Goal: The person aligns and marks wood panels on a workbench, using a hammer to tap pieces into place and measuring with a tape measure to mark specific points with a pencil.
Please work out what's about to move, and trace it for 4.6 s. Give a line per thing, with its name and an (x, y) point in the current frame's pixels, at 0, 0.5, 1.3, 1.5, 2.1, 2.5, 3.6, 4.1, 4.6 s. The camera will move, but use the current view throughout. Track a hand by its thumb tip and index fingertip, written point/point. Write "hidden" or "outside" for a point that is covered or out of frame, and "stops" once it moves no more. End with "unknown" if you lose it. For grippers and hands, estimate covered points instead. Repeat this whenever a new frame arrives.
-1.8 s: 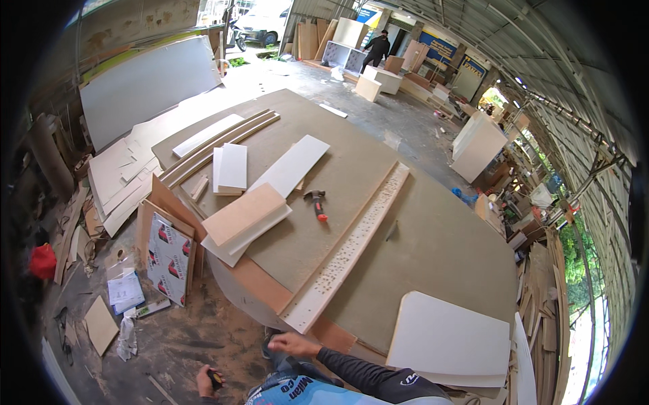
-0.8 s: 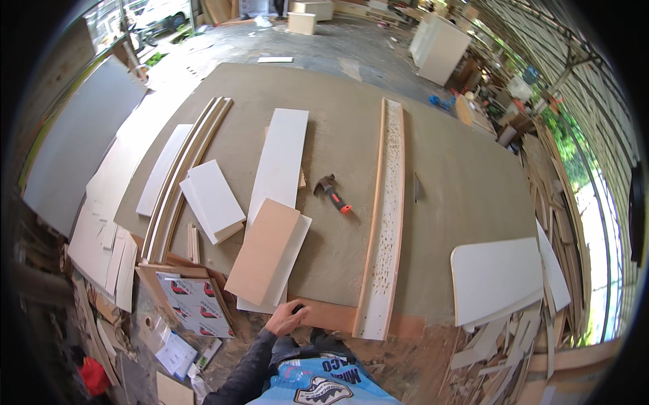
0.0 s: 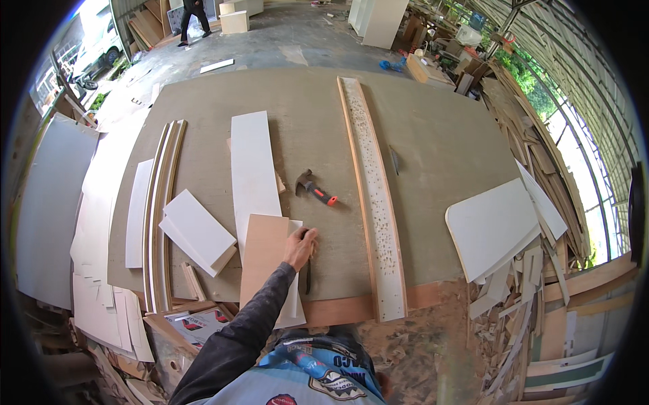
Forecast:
claw hammer with black and orange handle: (314, 189) (314, 189) (317, 212) (342, 240) (418, 335) (417, 332) (501, 238) (509, 228) (509, 228)
black and yellow tape measure: (304, 235) (320, 275) (321, 276) (320, 272) (335, 313) (380, 342) (441, 263) (477, 243) (477, 221)
left hand: (314, 230)/(315, 238) (325, 271)/(318, 268) (324, 271)/(315, 268) (324, 268)/(315, 265) (341, 303)/(336, 303) (384, 336)/(383, 337) (430, 248)/(430, 250) (463, 236)/(460, 237) (434, 233)/(429, 236)
right hand: (376, 374)/(379, 370) (399, 230)/(397, 227) (313, 222)/(320, 222) (339, 251)/(345, 256) (405, 347)/(412, 342) (409, 348)/(417, 341) (497, 246)/(502, 246) (482, 246)/(480, 232) (469, 229)/(468, 218)

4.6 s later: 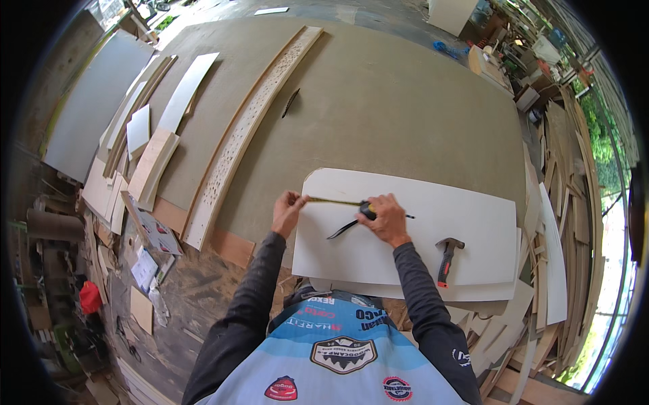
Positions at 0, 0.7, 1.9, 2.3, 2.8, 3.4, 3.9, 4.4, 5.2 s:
black and yellow tape measure: (369, 210) (397, 202) stops
blue pencil: (410, 216) (410, 216) (340, 177) (351, 199) (361, 220) (361, 220) (364, 218) (353, 227) (356, 223)
left hand: (305, 196)/(300, 199) (319, 190)/(311, 179) (340, 211)/(331, 188) (341, 211)/(332, 188) unknown
right hand: (357, 216)/(370, 203) (390, 209)/(399, 193) (349, 183)/(347, 177) (350, 202)/(353, 193) (365, 205)/(360, 202) (363, 213)/(359, 202) (356, 209)/(357, 205) (359, 223)/(355, 206) (418, 187)/(404, 204)

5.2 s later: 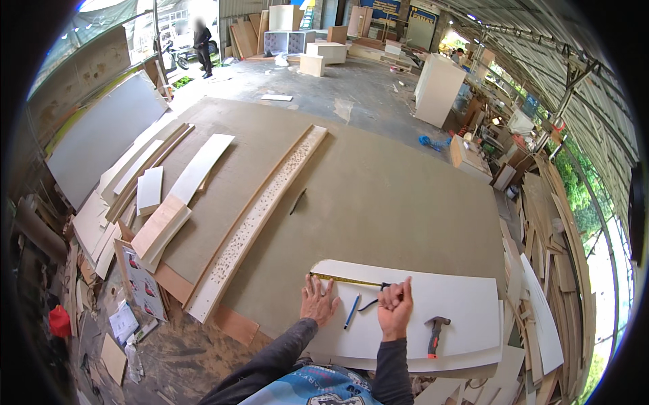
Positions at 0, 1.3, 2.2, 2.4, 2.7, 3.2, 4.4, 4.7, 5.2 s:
right hand: (409, 279)/(398, 293) (363, 300)/(368, 306) (368, 300)/(372, 304) (368, 301)/(371, 304) (367, 303)/(372, 304) (367, 306)/(374, 301) (427, 280)/(418, 285) (391, 283)/(385, 293) (356, 312)/(362, 299)

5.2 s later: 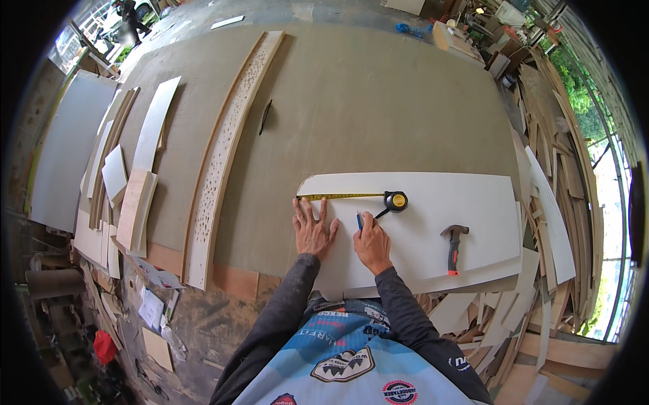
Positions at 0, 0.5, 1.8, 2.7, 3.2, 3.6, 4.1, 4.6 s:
black and yellow tape measure: (396, 200) (396, 200) (396, 200) (396, 200) (396, 201) (388, 216) (392, 264) (394, 271)
blue pencil: (360, 223) (363, 243) (344, 202) (342, 202) (363, 204) (381, 222) (384, 272) (360, 279)
left hand: (336, 221)/(322, 199) (338, 223)/(326, 200) (335, 229)/(311, 202) (335, 230)/(311, 203) (323, 219)/(310, 202) (305, 213)/(305, 209) (312, 264)/(312, 260) (315, 265)/(314, 260)
right hand: (361, 230)/(365, 214) (364, 236)/(361, 226) (329, 199)/(331, 200) (329, 201)/(331, 201) (360, 195)/(360, 187) (382, 220)/(376, 212) (384, 268)/(381, 258) (345, 274)/(341, 266)

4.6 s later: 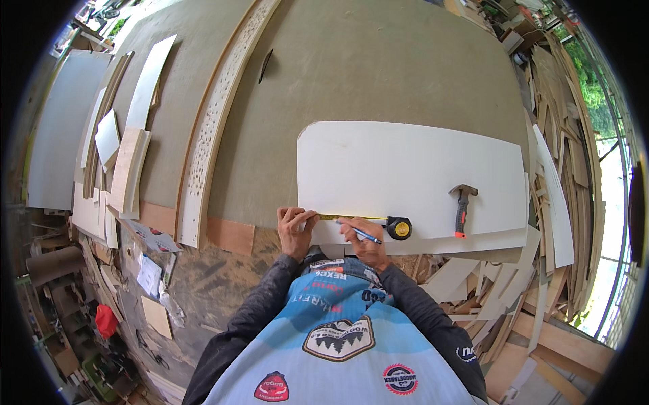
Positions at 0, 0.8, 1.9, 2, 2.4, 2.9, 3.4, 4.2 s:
black and yellow tape measure: (399, 228) (397, 228) (397, 228) (397, 228) (397, 228) (388, 223) (430, 229) (396, 192)
blue pencil: (362, 234) (348, 230) (348, 230) (348, 229) (379, 229) (388, 233) (428, 237) (395, 195)
white panel with a rounded corner: (412, 183) (412, 183) (412, 183) (412, 183) (412, 183) (412, 183) (422, 179) (457, 169)
left hand: (315, 218)/(313, 214) (316, 220)/(314, 214) (317, 219)/(315, 214) (316, 219)/(315, 214) (316, 219)/(314, 215) (321, 217)/(308, 204) (330, 229)/(303, 205) (370, 194)/(360, 175)
right hand: (346, 228)/(342, 219) (334, 228)/(334, 223) (333, 227)/(333, 223) (332, 227)/(333, 223) (362, 221)/(362, 210) (381, 228)/(383, 215) (422, 227)/(431, 219) (384, 193)/(387, 180)

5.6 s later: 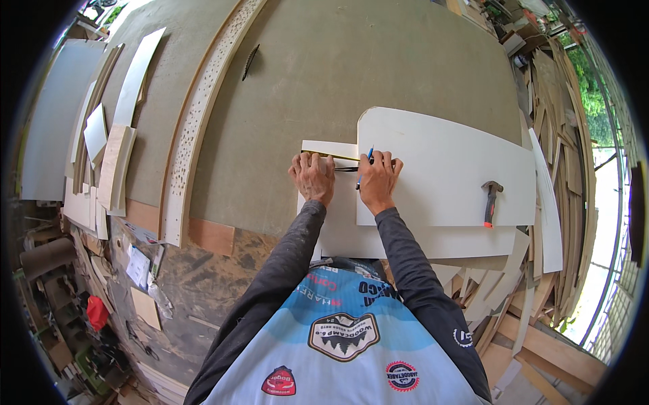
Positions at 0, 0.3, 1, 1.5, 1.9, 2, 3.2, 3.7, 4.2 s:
black and yellow tape measure: (373, 162) (380, 172) (350, 163) (321, 156) (321, 158) (320, 157) (320, 158) (323, 157) (345, 178)
blue pencil: (369, 158) (342, 167) (339, 159) (347, 163) (341, 165) (341, 166) (340, 166) (349, 159) (350, 185)
left hand: (330, 159)/(319, 157) (329, 161)/(317, 155) (333, 163)/(319, 161) (330, 171)/(320, 163) (329, 172)/(320, 163) (329, 171)/(320, 163) (329, 172)/(319, 164) (330, 168)/(318, 162) (327, 176)/(315, 168)
right hand: (364, 166)/(365, 156) (343, 166)/(337, 151) (339, 157)/(336, 147) (334, 162)/(337, 159) (331, 167)/(335, 163) (331, 167)/(335, 163) (332, 167)/(335, 163) (335, 160)/(337, 151) (346, 190)/(343, 176)

